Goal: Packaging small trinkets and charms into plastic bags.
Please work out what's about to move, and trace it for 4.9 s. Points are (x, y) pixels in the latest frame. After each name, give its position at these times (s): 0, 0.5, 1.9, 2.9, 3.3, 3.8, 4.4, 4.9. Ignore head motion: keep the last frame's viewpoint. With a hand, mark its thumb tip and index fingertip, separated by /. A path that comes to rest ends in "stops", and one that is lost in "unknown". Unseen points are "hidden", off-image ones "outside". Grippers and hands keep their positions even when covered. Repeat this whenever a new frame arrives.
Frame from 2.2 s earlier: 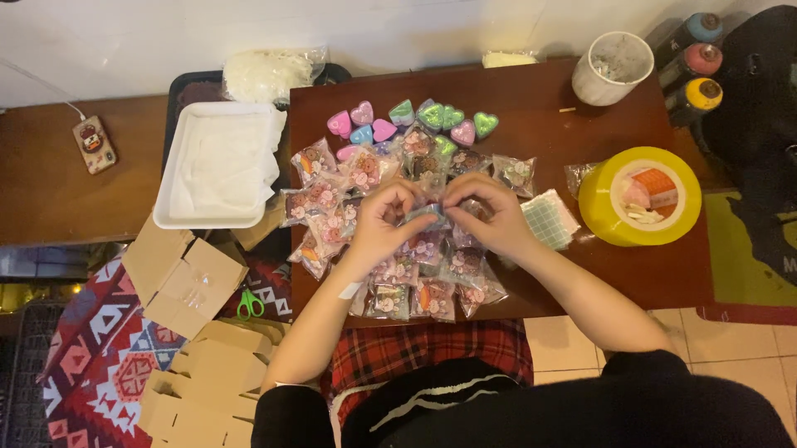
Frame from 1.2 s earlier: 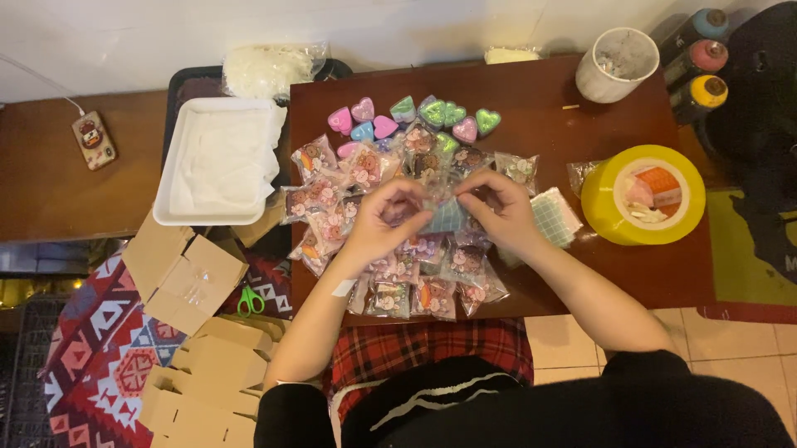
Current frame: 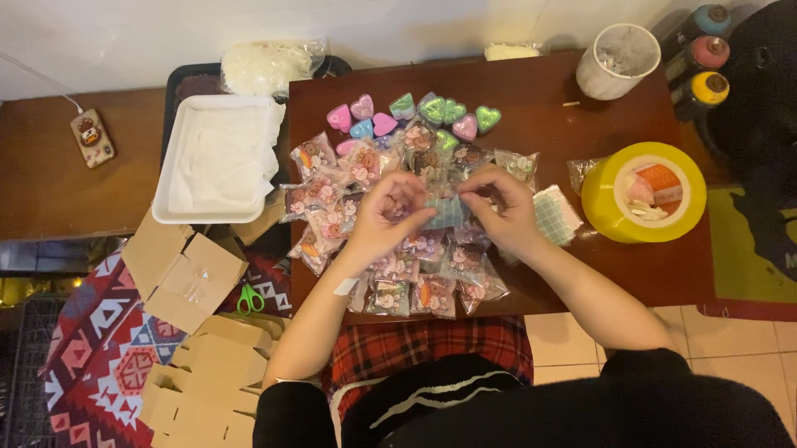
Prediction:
left hand: (431, 214)/(422, 189) (422, 210)/(428, 206) (418, 204)/(418, 186) (422, 199)/(427, 178) (408, 189)/(405, 173) (427, 206)/(422, 174) (419, 200)/(418, 175) (411, 202)/(411, 195)
right hand: (466, 197)/(465, 189) (465, 201)/(462, 197) (464, 202)/(468, 170) (466, 193)/(467, 176) (466, 190)/(464, 183) (472, 189)/(471, 177) (464, 192)/(461, 173) (466, 196)/(468, 202)

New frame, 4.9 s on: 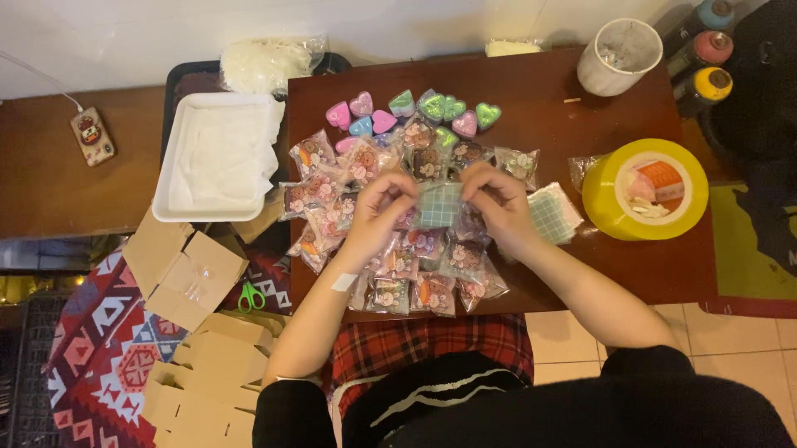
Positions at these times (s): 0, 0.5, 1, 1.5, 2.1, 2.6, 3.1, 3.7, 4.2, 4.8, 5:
green grid-patterned plastic bag: (438, 205) (439, 206) (434, 200) (399, 172) (375, 195) (382, 190) (382, 190) hidden hidden hidden hidden
green grid-patterned plastic bag: (550, 215) (550, 215) (550, 215) (550, 215) (550, 215) (550, 215) (540, 232) (480, 230) (365, 145) (369, 160) (365, 164)
green glitter heart charm: (487, 115) (487, 115) (487, 115) (487, 115) (487, 115) (487, 115) (487, 115) (487, 115) (479, 101) (433, 208) (435, 204)
left hand: (411, 201)/(411, 195) (414, 200)/(417, 194) (417, 196)/(418, 174) (379, 179)/(379, 163) (389, 184)/(394, 174) (389, 172)/(395, 165) (515, 229)/(525, 199) (444, 208)/(456, 204) (362, 149)/(354, 133) (373, 166)/(364, 163) (371, 168)/(364, 160)
right hand: (466, 195)/(468, 201) (465, 197)/(466, 200) (456, 201)/(464, 190) (460, 190)/(470, 154) (521, 179)/(527, 149) (551, 217)/(580, 172) (546, 210)/(549, 201) (506, 224)/(517, 208) (475, 117)/(478, 77) (422, 207)/(428, 185) (417, 205)/(423, 183)

